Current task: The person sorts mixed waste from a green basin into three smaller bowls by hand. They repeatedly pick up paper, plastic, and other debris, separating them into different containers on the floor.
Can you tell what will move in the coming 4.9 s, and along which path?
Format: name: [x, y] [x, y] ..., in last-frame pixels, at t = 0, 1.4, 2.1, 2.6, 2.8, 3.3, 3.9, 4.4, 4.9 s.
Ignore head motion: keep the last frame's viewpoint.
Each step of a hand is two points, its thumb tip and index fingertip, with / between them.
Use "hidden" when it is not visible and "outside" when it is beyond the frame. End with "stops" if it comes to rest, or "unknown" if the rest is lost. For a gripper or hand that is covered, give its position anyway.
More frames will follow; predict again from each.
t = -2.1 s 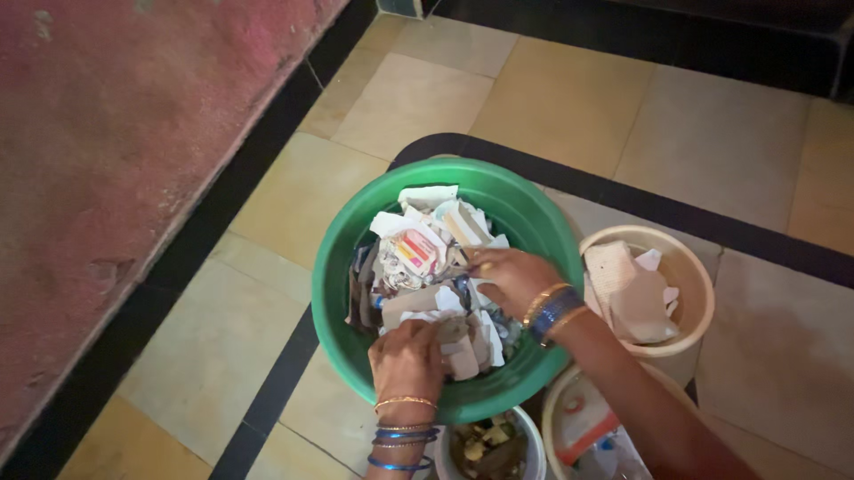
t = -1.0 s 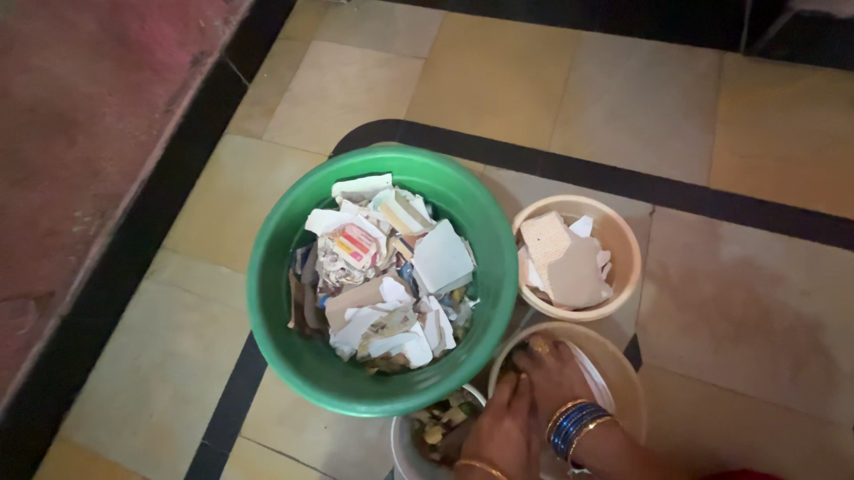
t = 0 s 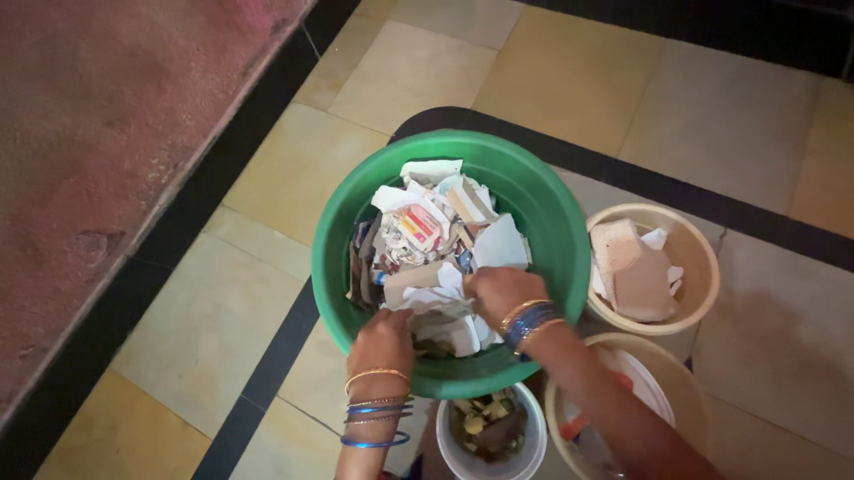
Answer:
flat newspaper scrap: [438, 307] [655, 292] stops
bunch of vegetable peels: [434, 347] [426, 348] [495, 421] [497, 442] stops
torn white paper sheet: [447, 331] [447, 331] [447, 331] [447, 331] [412, 296] [633, 256] [668, 257] [745, 271] [745, 271]
left hand: [400, 323]/[409, 311] [387, 328]/[397, 319] [445, 350]/[458, 343] [396, 331]/[403, 319] [392, 333]/[402, 309] [571, 361]/[590, 328] [664, 313]/[631, 283] [497, 257]/[506, 252] [498, 272]/[484, 262]
right hand: [478, 298]/[472, 295] [449, 347]/[445, 333] [526, 417]/[512, 397] [451, 315]/[446, 298] [427, 311]/[430, 293] [667, 249]/[673, 239] [679, 262]/[672, 249] [595, 265]/[583, 260] [545, 301]/[534, 289]

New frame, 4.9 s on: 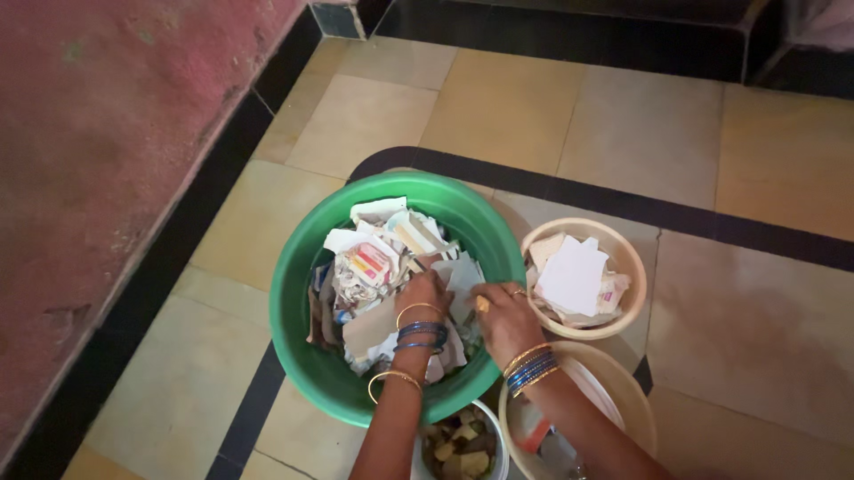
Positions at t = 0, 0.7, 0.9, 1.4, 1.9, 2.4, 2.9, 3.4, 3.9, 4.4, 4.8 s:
square white paper piece: [458, 276] [566, 242] [577, 275] [577, 275] [577, 275] [577, 275] hidden hidden hidden hidden hidden
greyish square paper piece: hidden [448, 283] [452, 285] [461, 287] [457, 273] [557, 234] [565, 267] stops
crumpled white plastic: hidden hidden hidden hidden hidden [437, 322] [437, 322] [432, 306] [418, 335] [478, 391] [522, 382]
clear wrapper with blue print: hidden hidden hidden hidden hidden hidden hidden hidden [407, 350] [412, 369] [412, 369]
left hand: [451, 294]/[437, 287] [536, 238]/[536, 234] [478, 216]/[478, 214] [434, 274]/[426, 268] [423, 282]/[414, 279] [372, 355]/[371, 341] [345, 358]/[345, 343] [351, 362]/[350, 342] [399, 355]/[397, 322] [506, 388]/[496, 370] [485, 398]/[494, 390]
right hand: [487, 316]/[475, 306] [481, 324]/[476, 309] [482, 321]/[478, 315] [486, 322]/[479, 322] [478, 312]/[500, 257] [606, 260]/[608, 259] [567, 279]/[571, 276] [473, 330]/[470, 319] [474, 313]/[477, 292] [527, 388]/[511, 359] [568, 393]/[565, 381]

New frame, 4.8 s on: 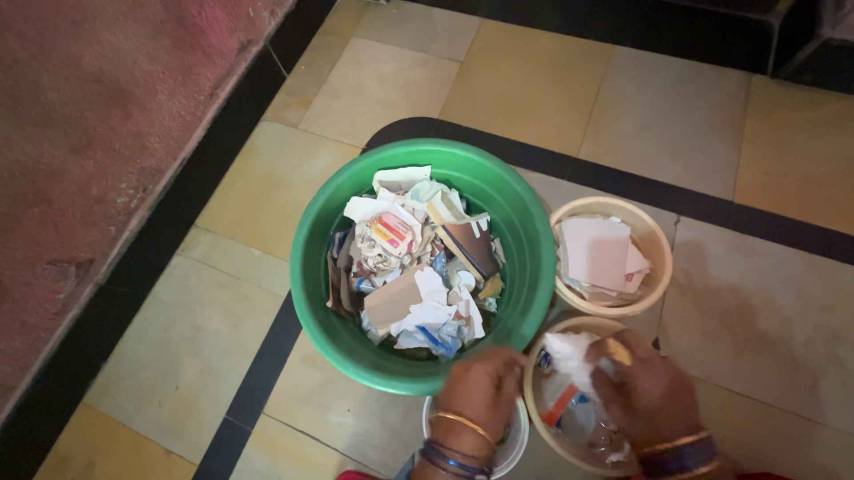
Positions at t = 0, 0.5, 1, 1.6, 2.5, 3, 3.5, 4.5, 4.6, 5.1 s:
long yellow peel: [491, 285] [491, 285] [491, 285] [491, 285] [490, 284] [490, 426] [476, 432] stops
clear wrapper with blue print: [432, 339] [432, 339] [432, 339] [432, 339] [432, 339] [432, 339] [432, 337] [569, 357] [571, 365] [574, 368]
left hand: [513, 373]/[521, 365] [535, 413]/[545, 395] [586, 408]/[590, 384] [590, 398]/[574, 375] [419, 338]/[422, 328] [402, 329]/[410, 318] [392, 330]/[399, 322] [599, 430]/[592, 414] [584, 413]/[586, 388] [585, 415]/[579, 386]
right hand: [596, 373]/[593, 360] [555, 405]/[547, 377] [627, 384]/[636, 379] [607, 388]/[614, 353] [500, 285]/[491, 280] [503, 428]/[498, 413] [475, 339]/[465, 338] [578, 386]/[563, 372] [578, 386]/[562, 359] [583, 361]/[581, 353]

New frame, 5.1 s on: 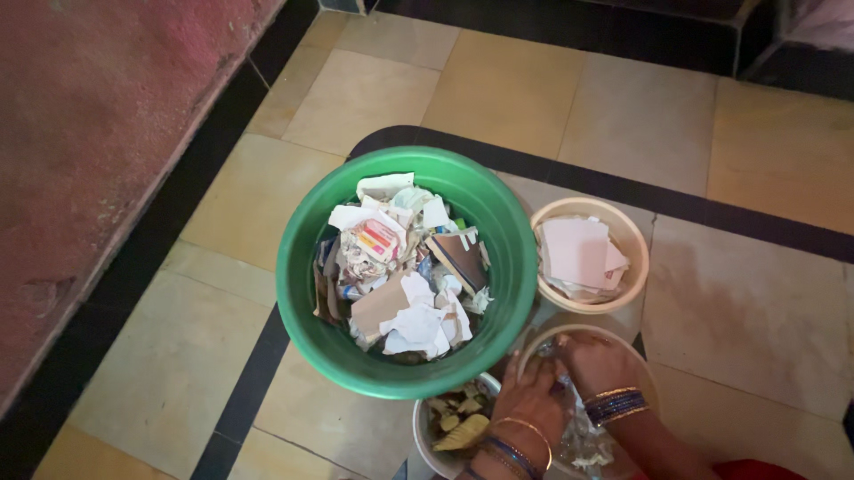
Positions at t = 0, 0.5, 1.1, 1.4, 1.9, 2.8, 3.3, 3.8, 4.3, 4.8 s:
jagged white paper scrap: [418, 291] [418, 291] [418, 291] [418, 291] [405, 296] [580, 260] stops
torn white paper scrap: hidden hidden hidden hidden hidden [425, 301] [425, 301] [425, 301] [420, 292] [431, 260]
light brown cardboard piece: [379, 308] [379, 308] [379, 308] [379, 308] [379, 308] [379, 308] [383, 298] [385, 297] [394, 299] [394, 299]
left hand: [568, 408]/[562, 380] [558, 397]/[555, 379] [562, 407]/[558, 393] [577, 407]/[566, 390] [571, 417]/[570, 397] [491, 368]/[505, 347] [385, 317]/[392, 302] [392, 315]/[395, 298] stops
right hand: [564, 355]/[562, 347] [563, 355]/[561, 352] [564, 372]/[556, 356] [530, 310]/[516, 299] [414, 301]/[402, 295] [583, 291]/[570, 261] [438, 290]/[435, 278] [438, 303]/[433, 277] [432, 296]/[433, 277] [444, 264]/[446, 245]

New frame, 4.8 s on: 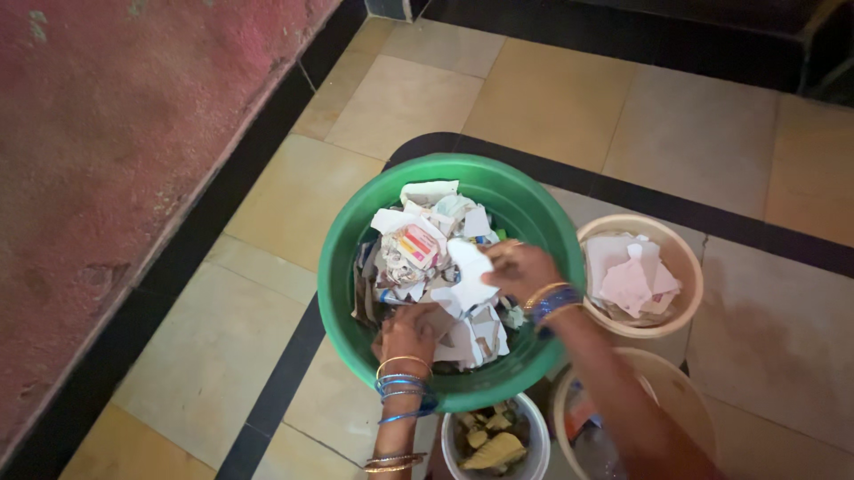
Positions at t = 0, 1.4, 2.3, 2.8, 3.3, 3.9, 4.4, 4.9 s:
torn white paper scrap: [470, 273] [636, 284] [636, 284] [636, 284] hidden hidden hidden hidden
light brown cardboard piece: [435, 313] [435, 313] [435, 313] [430, 320] [524, 268] [616, 258] [633, 271] [633, 271]
white and blue plastic pouch: hidden hidden hidden hidden [450, 296] [450, 296] [450, 296] [430, 293]
left hand: [428, 327]/[433, 305] [425, 330]/[432, 307] [425, 322]/[430, 300] [421, 321]/[405, 277] [421, 314]/[402, 281] [450, 330]/[446, 294] [418, 324]/[421, 306] [409, 326]/[417, 306]
right hand: [483, 278]/[486, 259] [474, 318]/[471, 316] [513, 384]/[507, 379] [445, 302]/[427, 291] [576, 281]/[573, 265] [638, 278]/[640, 264] [537, 266]/[530, 263] [468, 281]/[467, 271]

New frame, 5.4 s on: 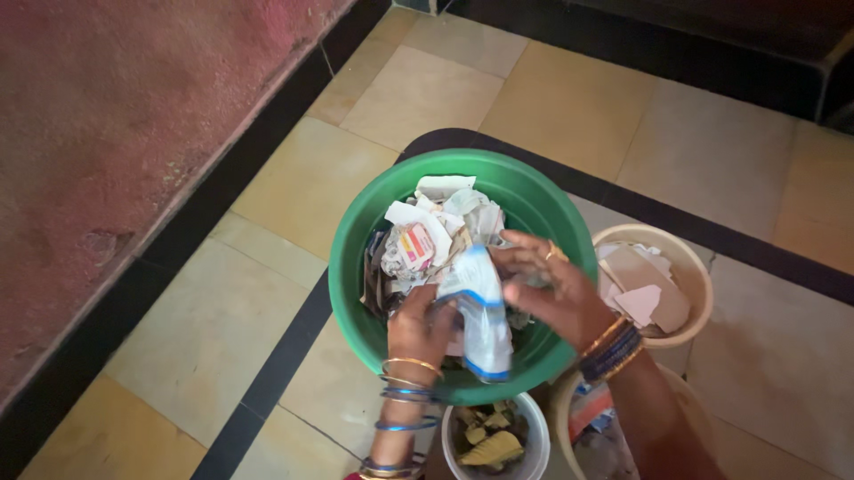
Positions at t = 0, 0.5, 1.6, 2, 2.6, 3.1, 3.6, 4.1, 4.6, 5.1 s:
white and blue plastic pouch: [478, 309] [495, 311] [705, 398] hidden hidden hidden hidden hidden hidden hidden
dark brown printed picture scrap: hidden hidden [481, 317] [481, 317] [481, 317] [462, 317] [652, 282] [651, 296] stops
crumpled newspaper with red and yellow print: [412, 248] [412, 248] [412, 248] [412, 248] [412, 248] [412, 248] [412, 248] [412, 248] [419, 272] [637, 266]
left hand: [453, 309]/[441, 289] [498, 328]/[483, 291] [581, 402]/[591, 380] outside/[607, 422] [627, 475]/[618, 412] [435, 339]/[429, 310] [444, 334]/[448, 313] [423, 316]/[419, 297] [409, 305]/[404, 281] [531, 340]/[545, 317]
right hand: [508, 293]/[506, 243] [520, 304]/[514, 305] [707, 397]/[695, 373] [687, 431]/[680, 419] [666, 394]/[667, 389] [464, 316]/[463, 304] [678, 279]/[681, 272] [504, 275]/[497, 267] [434, 257]/[428, 252] [688, 270]/[686, 260]

